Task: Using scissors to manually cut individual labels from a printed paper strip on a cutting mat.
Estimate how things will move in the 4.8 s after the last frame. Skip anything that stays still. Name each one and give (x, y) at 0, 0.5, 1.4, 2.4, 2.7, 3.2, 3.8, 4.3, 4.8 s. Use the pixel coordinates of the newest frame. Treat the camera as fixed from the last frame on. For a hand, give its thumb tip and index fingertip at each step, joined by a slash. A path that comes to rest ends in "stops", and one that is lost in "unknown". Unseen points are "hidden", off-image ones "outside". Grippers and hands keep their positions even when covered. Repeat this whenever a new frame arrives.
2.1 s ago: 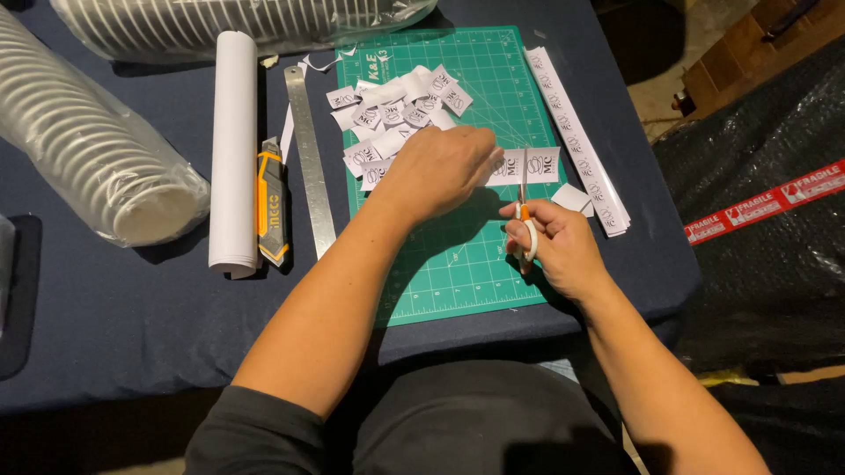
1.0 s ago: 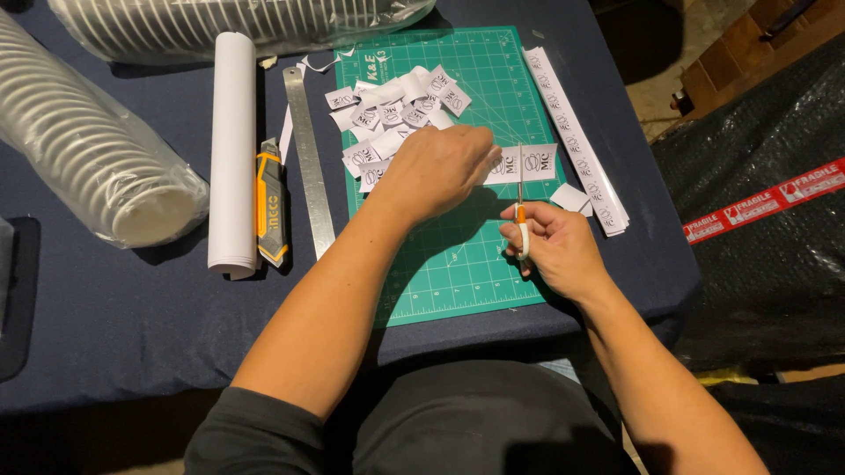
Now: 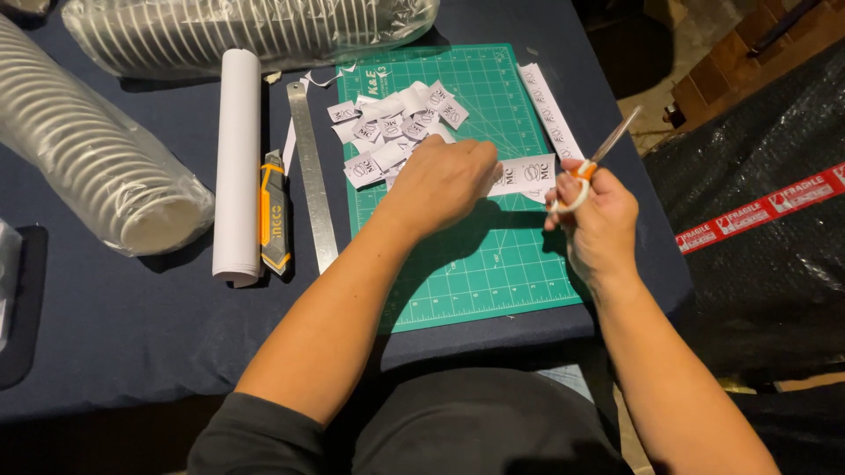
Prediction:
orange and white scissors: (589, 168) (533, 226) (524, 227) (522, 229) (523, 228) (554, 201) (572, 217) (528, 242) (527, 231)
short printed label strip: (518, 175) (519, 182) (519, 185) (518, 185) (517, 185) (513, 200) (510, 189) (517, 186) (518, 189)
left hand: (494, 165)/(484, 171) (494, 170)/(485, 175) (495, 171)/(488, 179) (492, 171)/(486, 178) (492, 173)/(486, 179) (507, 187)/(498, 192) (481, 162)/(486, 166) (500, 162)/(484, 175) (500, 163)/(483, 180)
right hand: (563, 175)/(564, 165) (517, 241)/(513, 229) (508, 241)/(505, 233) (505, 246)/(505, 237) (506, 247)/(507, 237) (525, 213)/(531, 200) (560, 222)/(546, 219) (515, 259)/(508, 249) (512, 246)/(505, 237)

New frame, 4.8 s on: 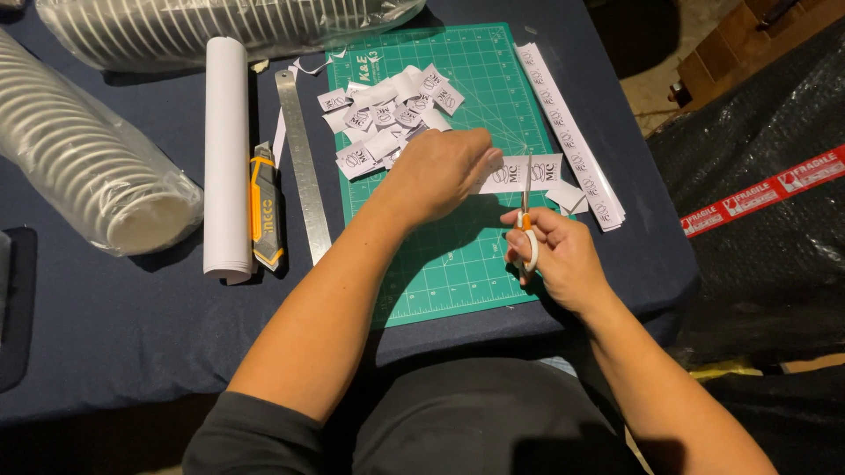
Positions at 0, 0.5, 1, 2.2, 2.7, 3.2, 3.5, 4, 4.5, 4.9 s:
orange and white scissors: (526, 218) (524, 220) (523, 221) (560, 210) (526, 226) (527, 227) (526, 226) (525, 227) (525, 226) (569, 191)
short printed label strip: (515, 174) (513, 175) (515, 174) (515, 161) (521, 176) (523, 179) (521, 177) (519, 177) (505, 179) (517, 193)
left hand: (495, 148)/(479, 166) (495, 148)/(479, 168) (495, 148)/(480, 169) (496, 149)/(479, 161) (510, 156)/(500, 175) (509, 157)/(511, 172) (509, 156)/(508, 171) (506, 156)/(504, 176) (507, 155)/(503, 178) (518, 169)/(512, 188)
right hand: (509, 234)/(503, 225) (507, 237)/(502, 226) (506, 240)/(505, 228) (545, 224)/(536, 214) (509, 243)/(505, 233) (510, 243)/(505, 234) (509, 242)/(506, 233) (506, 243)/(506, 234) (506, 242)/(508, 234) (534, 201)/(545, 183)

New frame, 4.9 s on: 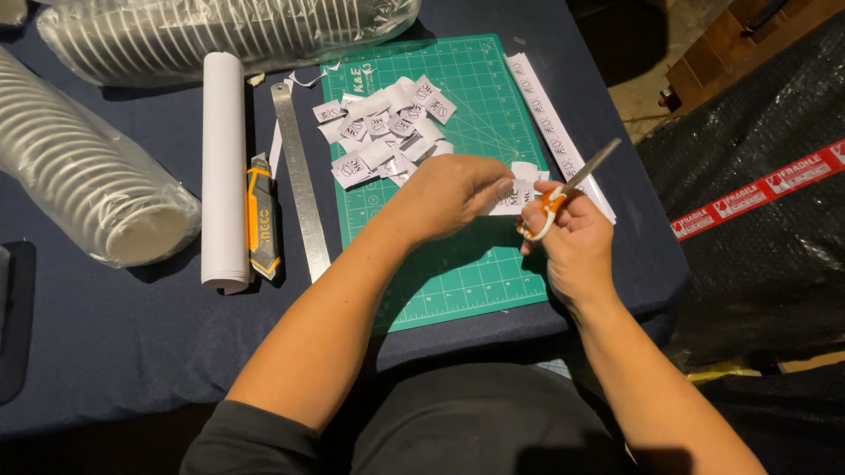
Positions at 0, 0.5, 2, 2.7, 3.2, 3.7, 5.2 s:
orange and white scissors: (560, 195) (547, 219) (516, 229) (514, 230) (512, 230) (626, 204) (675, 208)
short printed label strip: (508, 198) (508, 156) (513, 181) (508, 184) (492, 191) hidden hidden
left hand: (509, 175)/(504, 194) (488, 159)/(490, 163) (503, 189)/(506, 190) (502, 193)/(505, 194) (496, 200)/(502, 202) (460, 167)/(453, 155) (589, 201)/(572, 205)
right hand: (526, 205)/(536, 188) (529, 234)/(526, 220) (497, 246)/(497, 233) (495, 246)/(497, 232) (493, 245)/(494, 233) (598, 209)/(604, 197) (636, 206)/(659, 196)

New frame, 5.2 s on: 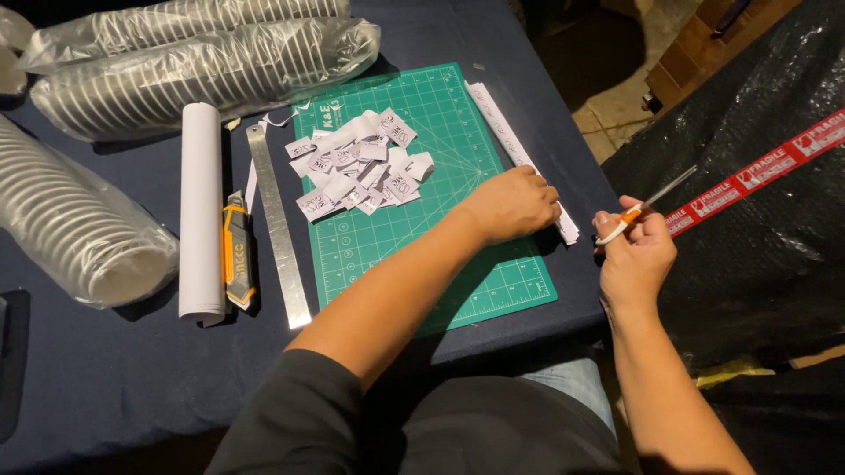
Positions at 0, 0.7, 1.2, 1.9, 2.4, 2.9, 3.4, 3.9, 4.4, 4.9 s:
orange and white scissors: (636, 211) (627, 212) (615, 211) (615, 233) (685, 237) (510, 261) (471, 239) (504, 271) (494, 247) (492, 247)
long printed label strip: (519, 157) (520, 167) (522, 168) (526, 180) (500, 193) (447, 216) (428, 225) (376, 208) (382, 215) (384, 215)
left hand: (555, 211)/(540, 215) (569, 247)/(549, 213) (564, 245)/(546, 219) (565, 222)/(552, 234) (547, 186)/(536, 189) (491, 207)/(477, 208) (482, 222)/(472, 223) (438, 183)/(430, 191) (444, 190)/(437, 200) (446, 190)/(437, 200)
right hand: (600, 212)/(621, 201) (596, 209)/(603, 206) (580, 213)/(591, 206) (559, 226)/(591, 211) (626, 226)/(655, 218) (478, 264)/(487, 260) (454, 262)/(455, 270) (494, 294)/(486, 271) (483, 268)/(476, 249) (480, 269)/(474, 249)

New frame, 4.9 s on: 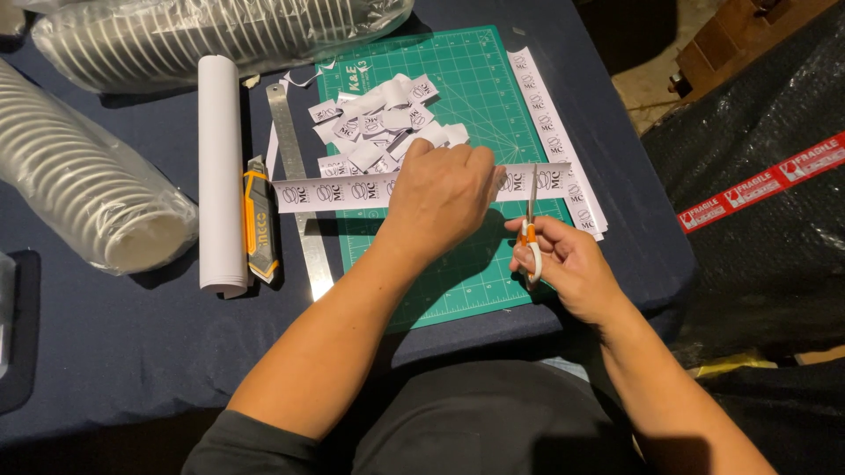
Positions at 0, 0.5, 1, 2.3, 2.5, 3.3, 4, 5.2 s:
orange and white scissors: (529, 228) (528, 228) (526, 230) (524, 249) (513, 240) (509, 230) stops
left hand: (491, 164)/(478, 175) (490, 163)/(480, 173) (489, 164)/(478, 174) (473, 165)/(477, 168) (478, 174)/(480, 175) stops
right hand: (517, 251)/(508, 230) (515, 252)/(508, 229) (513, 251)/(509, 230) (510, 267)/(504, 247) (498, 263)/(495, 241) (496, 249)/(492, 234) stops

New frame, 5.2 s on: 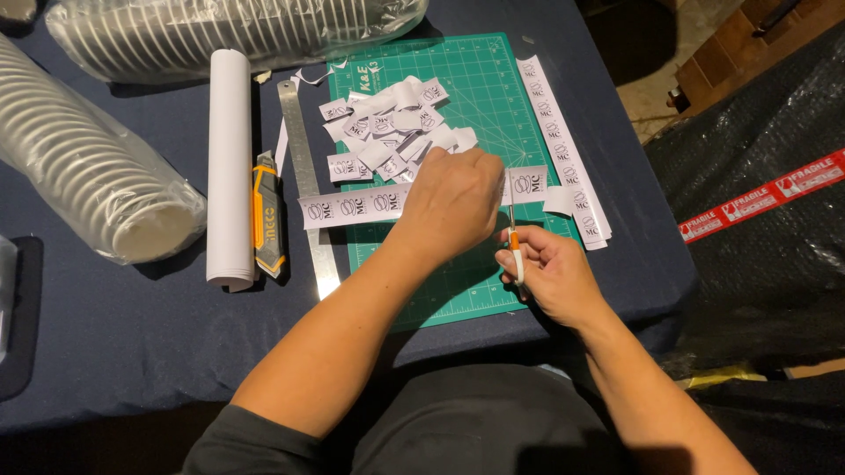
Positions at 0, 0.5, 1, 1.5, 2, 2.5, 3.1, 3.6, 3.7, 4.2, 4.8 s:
orange and white scissors: (514, 236) (513, 236) (565, 201) (584, 203) (527, 236) (526, 232) (525, 233) (524, 234) (525, 234) (543, 225) (570, 216)
long printed label strip: (422, 199) (408, 201) (430, 202) (449, 182) (454, 187) (454, 188) (454, 187) (454, 187) (454, 187) (439, 189) (461, 185)
left hand: (489, 176)/(489, 185) (488, 178)/(486, 187) (510, 194)/(502, 198) (488, 172)/(484, 172) (496, 175)/(490, 178) (495, 172)/(490, 180) (495, 172)/(492, 179) (494, 171)/(491, 179) (493, 170)/(490, 179) (496, 173)/(492, 179) (494, 170)/(486, 175)
right hand: (499, 257)/(497, 240) (500, 254)/(498, 242) (533, 208)/(542, 193) (559, 209)/(558, 198) (511, 254)/(503, 240) (510, 249)/(504, 238) (507, 250)/(505, 236) (505, 250)/(504, 238) (506, 250)/(505, 238) (522, 236)/(522, 226) (553, 219)/(544, 221)

